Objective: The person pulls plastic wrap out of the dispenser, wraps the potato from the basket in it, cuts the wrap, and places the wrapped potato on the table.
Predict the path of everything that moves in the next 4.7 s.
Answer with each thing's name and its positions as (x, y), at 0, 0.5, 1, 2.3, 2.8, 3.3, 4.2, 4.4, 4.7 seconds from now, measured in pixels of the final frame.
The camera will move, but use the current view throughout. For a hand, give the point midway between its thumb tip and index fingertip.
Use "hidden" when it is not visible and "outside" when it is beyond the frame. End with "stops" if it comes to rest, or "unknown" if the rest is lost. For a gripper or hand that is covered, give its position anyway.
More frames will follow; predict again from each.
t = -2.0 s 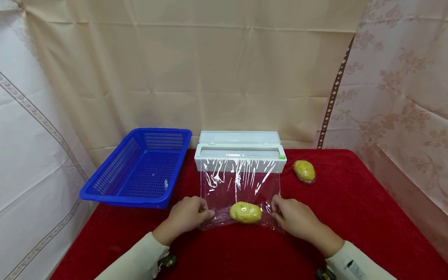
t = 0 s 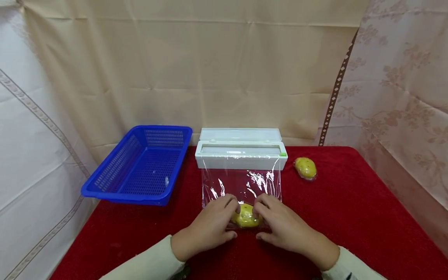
yellow potato: (246, 216) (247, 213) (246, 204) (245, 192) stops
sheet of clear plastic wrap: (242, 192) (241, 189) (240, 184) (240, 179) (240, 178) (241, 178) stops
left hand: (238, 223) (240, 214) (239, 200) (238, 192) (239, 189) stops
right hand: (257, 228) (255, 218) (253, 201) (252, 194) (253, 190) (254, 189) (281, 152) stops

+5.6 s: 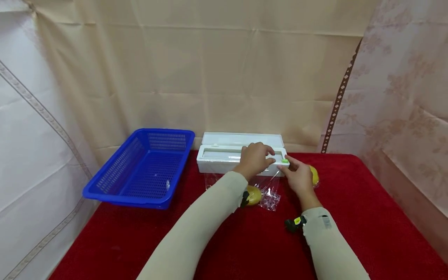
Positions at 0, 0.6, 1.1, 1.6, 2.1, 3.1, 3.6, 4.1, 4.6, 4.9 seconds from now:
green slide cutter: (285, 161) (284, 161) (284, 161) (283, 160) (283, 160) (273, 160) (265, 160) (249, 159) (244, 158) (242, 158)
left hand: (276, 158) (286, 160) (285, 160) (282, 159) (281, 160) (271, 160) (263, 159) (248, 158) (241, 156) (238, 157)

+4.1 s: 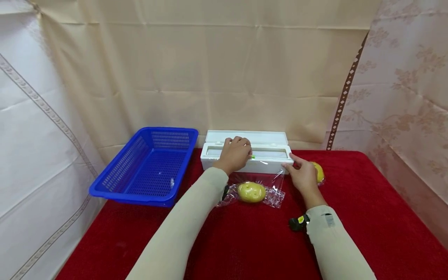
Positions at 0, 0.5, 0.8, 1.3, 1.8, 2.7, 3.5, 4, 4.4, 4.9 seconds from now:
green slide cutter: (253, 156) (247, 155) (246, 156) (226, 155) (211, 155) (205, 155) hidden hidden hidden (204, 154)
left hand: (252, 156) (244, 153) (242, 155) (224, 154) (210, 155) (203, 154) (210, 158) (208, 159) (206, 164) (203, 179)
right hand: (288, 157) (288, 158) (288, 157) (288, 157) (287, 157) (287, 157) (287, 158) (285, 161) (288, 166) (291, 184)

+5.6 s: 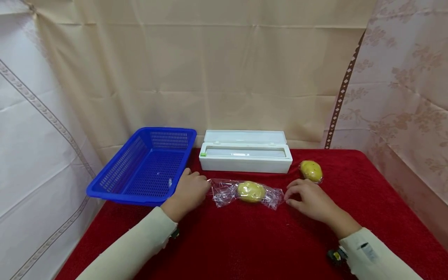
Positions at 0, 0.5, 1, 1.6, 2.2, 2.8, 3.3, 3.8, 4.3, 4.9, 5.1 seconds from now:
yellow potato: (251, 191) (251, 191) (250, 191) (250, 191) (249, 191) (251, 199) (252, 208) (251, 214) stops
sheet of clear plastic wrap: (248, 192) (249, 192) (248, 192) (248, 191) (246, 191) (251, 202) (251, 210) stops
left hand: (205, 189) (216, 190) (224, 194) (248, 205) (249, 205) (242, 200) (241, 203) (242, 210) (239, 213) (243, 232) (244, 233)
right hand: (287, 202) (284, 179) (266, 190) (261, 184) (253, 182) (261, 196) (263, 206) (262, 212) (262, 214) (257, 235) (255, 234)

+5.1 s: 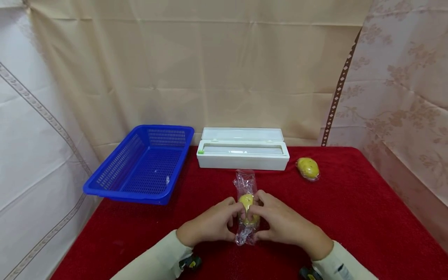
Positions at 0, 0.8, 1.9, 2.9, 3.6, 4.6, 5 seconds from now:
left hand: (241, 230) (246, 219) (240, 208) (245, 204) (243, 202) (236, 206) (234, 207)
right hand: (252, 230) (256, 222) (259, 209) (253, 205) (254, 204) (260, 203) (264, 206)

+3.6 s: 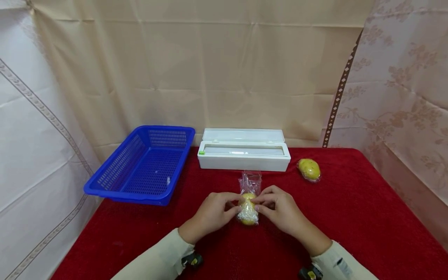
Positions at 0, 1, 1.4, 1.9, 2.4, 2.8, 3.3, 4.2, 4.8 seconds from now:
sheet of clear plastic wrap: (249, 202) (250, 209) (254, 211) (258, 228) (247, 230) (244, 230) (245, 217) (246, 212) (247, 211)
left hand: (244, 203) (236, 207) (235, 208) (236, 212) (236, 213) (240, 214) (241, 210) stops
right hand: (255, 205) (261, 204) (265, 207) (264, 215) (255, 226) (251, 228) (250, 222) (255, 209) (251, 205)

